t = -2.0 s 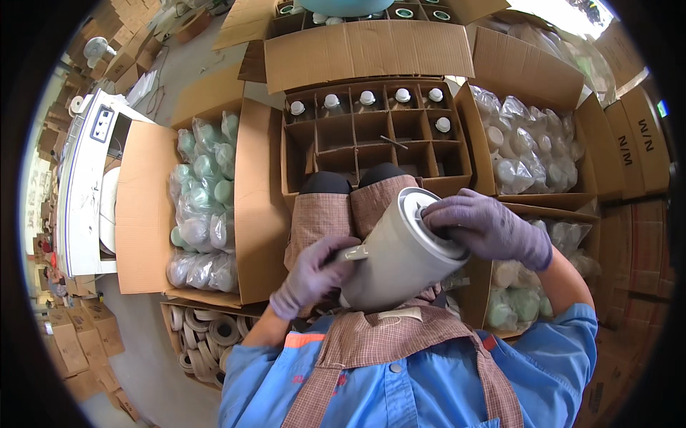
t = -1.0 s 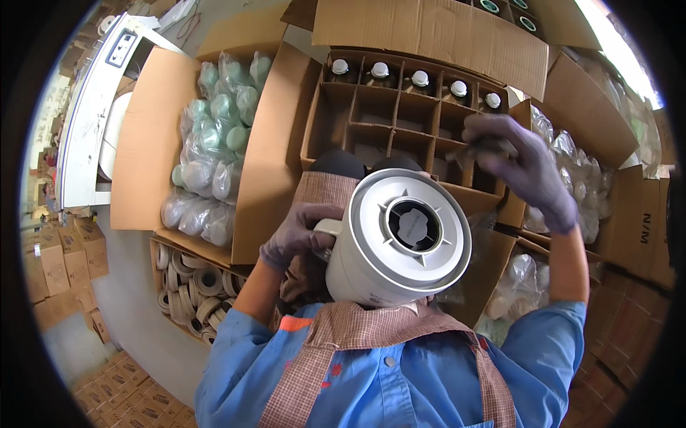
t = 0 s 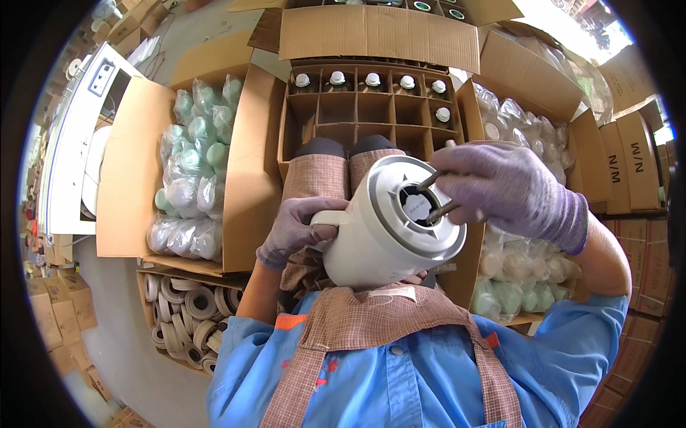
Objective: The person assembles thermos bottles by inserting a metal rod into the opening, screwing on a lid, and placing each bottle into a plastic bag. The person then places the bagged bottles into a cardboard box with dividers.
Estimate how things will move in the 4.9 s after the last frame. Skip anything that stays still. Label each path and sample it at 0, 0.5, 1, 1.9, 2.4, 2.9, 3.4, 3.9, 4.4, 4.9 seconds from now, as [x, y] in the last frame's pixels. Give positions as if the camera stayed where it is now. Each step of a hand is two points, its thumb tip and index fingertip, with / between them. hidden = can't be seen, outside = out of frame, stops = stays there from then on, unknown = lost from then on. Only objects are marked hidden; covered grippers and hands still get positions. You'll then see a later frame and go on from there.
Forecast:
white thermos: [384, 227] [391, 232] [384, 237] [383, 219] [374, 214] [356, 248] [377, 212] [371, 187] stops
pronged metal tool: [439, 195] [442, 197] [427, 185] hidden hidden hidden [394, 121] [394, 121] [394, 121] hidden
clear plastic bag: hidden hidden hidden hidden hidden hidden hidden [517, 147] [500, 115] [377, 85]
left hand: [333, 235]/[345, 204] [348, 241]/[353, 210] [336, 236]/[351, 208] [346, 229]/[335, 205] [349, 233]/[331, 203] [256, 198]/[265, 192] [358, 114]/[378, 124] [341, 104]/[364, 111] [352, 91]/[361, 85] [374, 67]/[377, 69]
right hand: [455, 200]/[454, 188] [446, 189]/[463, 194] [447, 219]/[439, 212] [391, 122]/[396, 125] [386, 124]/[373, 126] [444, 256]/[432, 241] [434, 188]/[444, 197] [500, 133]/[512, 132] [449, 91]/[450, 96] [407, 114]/[411, 88]

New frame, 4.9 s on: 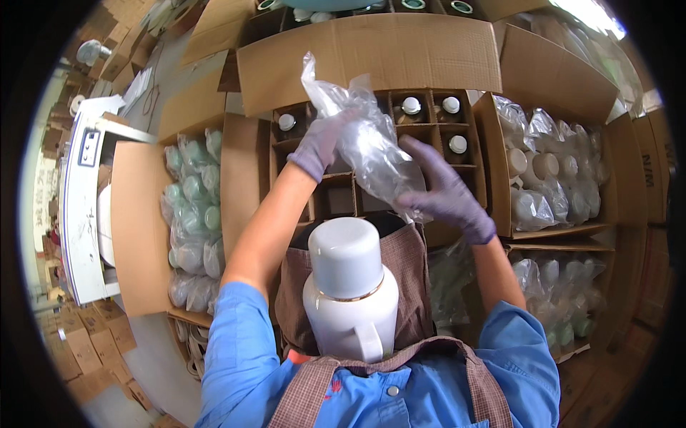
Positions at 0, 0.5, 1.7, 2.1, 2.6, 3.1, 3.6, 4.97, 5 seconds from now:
white thermos: [349, 294] [349, 294] [351, 298] [349, 331] [372, 344] [543, 315] [598, 281] hidden hidden
clear plastic bag: [364, 139] [359, 154] [348, 225] [357, 264] [348, 316] [546, 305] [598, 279] hidden hidden
left hand: [359, 111]/[366, 109] [341, 163]/[333, 155] [315, 296]/[312, 290] [311, 327]/[314, 327] [309, 363]/[314, 355] [353, 359]/[362, 351] [488, 242]/[507, 218] [480, 219]/[493, 200] [480, 220]/[493, 201]
right hand: [402, 185]/[409, 139] [401, 157]/[405, 167] [405, 286]/[407, 278] [402, 319]/[400, 319] [359, 316]/[393, 303] [544, 340]/[542, 329] [586, 285]/[592, 287] [499, 188]/[504, 180] [498, 186]/[503, 178]

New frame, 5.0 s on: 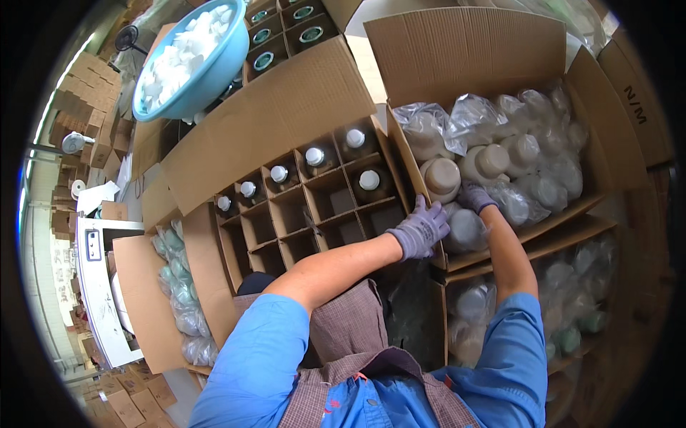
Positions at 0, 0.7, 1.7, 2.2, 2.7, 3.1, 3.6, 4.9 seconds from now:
green thermos shell: [182, 311] [182, 311] [219, 296] [196, 306] [172, 314] [252, 362] [246, 344] [250, 375]
silver glass thermos liner: [370, 184] [370, 184] [370, 184] [370, 184] [370, 184] [370, 184] [386, 181] [234, 314]
green thermos cup lid: [179, 311] [179, 311] [214, 294] [186, 304] [205, 347] hidden hidden hidden
left hand: [430, 248]/[442, 224] [236, 249]/[233, 238] [228, 306]/[233, 307] [216, 315]/[207, 310] [201, 339]/[191, 329] [225, 317]/[221, 304] [221, 307]/[235, 302] [208, 315]/[244, 274]
right hand: [461, 201]/[467, 191] [415, 225]/[406, 202] [342, 260]/[343, 240] [335, 276]/[333, 257] [217, 261]/[220, 238] [262, 312]/[260, 308] [371, 181]/[385, 160] [206, 325]/[212, 250]

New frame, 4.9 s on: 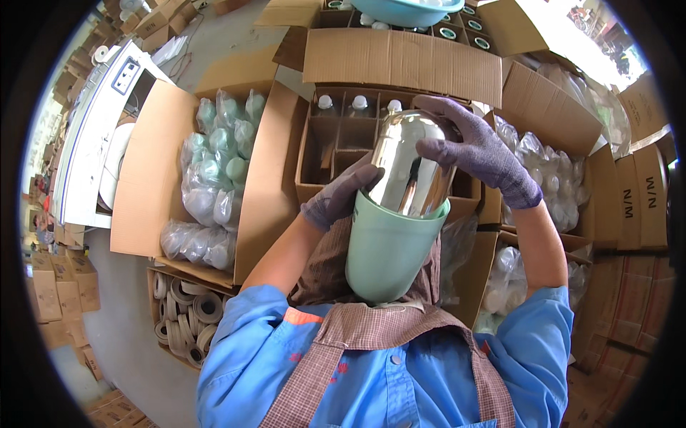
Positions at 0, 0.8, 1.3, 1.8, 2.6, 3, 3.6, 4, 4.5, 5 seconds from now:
green thermos shell: [392, 244] [429, 265] [431, 261] [445, 258] [442, 227] [448, 223] [485, 240] [444, 263] [363, 218] [363, 250]
green thermos cup lid: hidden [352, 281] [338, 277] [354, 276] [354, 276] [354, 276] [374, 288] hidden hidden hidden
left hand: [372, 159]/[401, 146] [358, 308]/[362, 250] [337, 267]/[347, 260] [392, 277]/[371, 211] [387, 198]/[363, 156] [393, 205]/[371, 144] [383, 312]/[388, 255] [354, 269]/[358, 263] [274, 209]/[282, 190] [323, 195]/[330, 184]
right hand: [424, 150]/[424, 104] [470, 275]/[474, 246] [469, 278]/[471, 266] [476, 263]/[477, 247] [459, 243]/[462, 226] [468, 250]/[473, 233] [539, 275]/[534, 265] [492, 314]/[512, 282] [333, 269]/[333, 250] [495, 382]/[497, 381]

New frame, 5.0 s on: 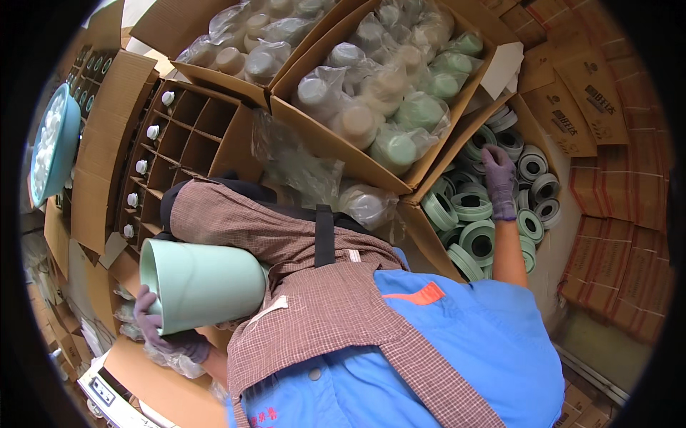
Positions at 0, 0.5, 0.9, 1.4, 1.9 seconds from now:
green thermos shell: [202, 284] [195, 289] [177, 302] stops
green threaded thermos base: hidden [439, 194] [92, 225] [81, 263] [110, 283]
left hand: [142, 314]/[145, 295] [144, 329]/[132, 306] [81, 271]/[99, 217] [98, 282]/[75, 264] [148, 310]/[103, 274]
right hand: [474, 153]/[476, 148] [438, 207]/[438, 188] [145, 206]/[119, 211] [101, 256]/[76, 232] [94, 199]/[106, 184]

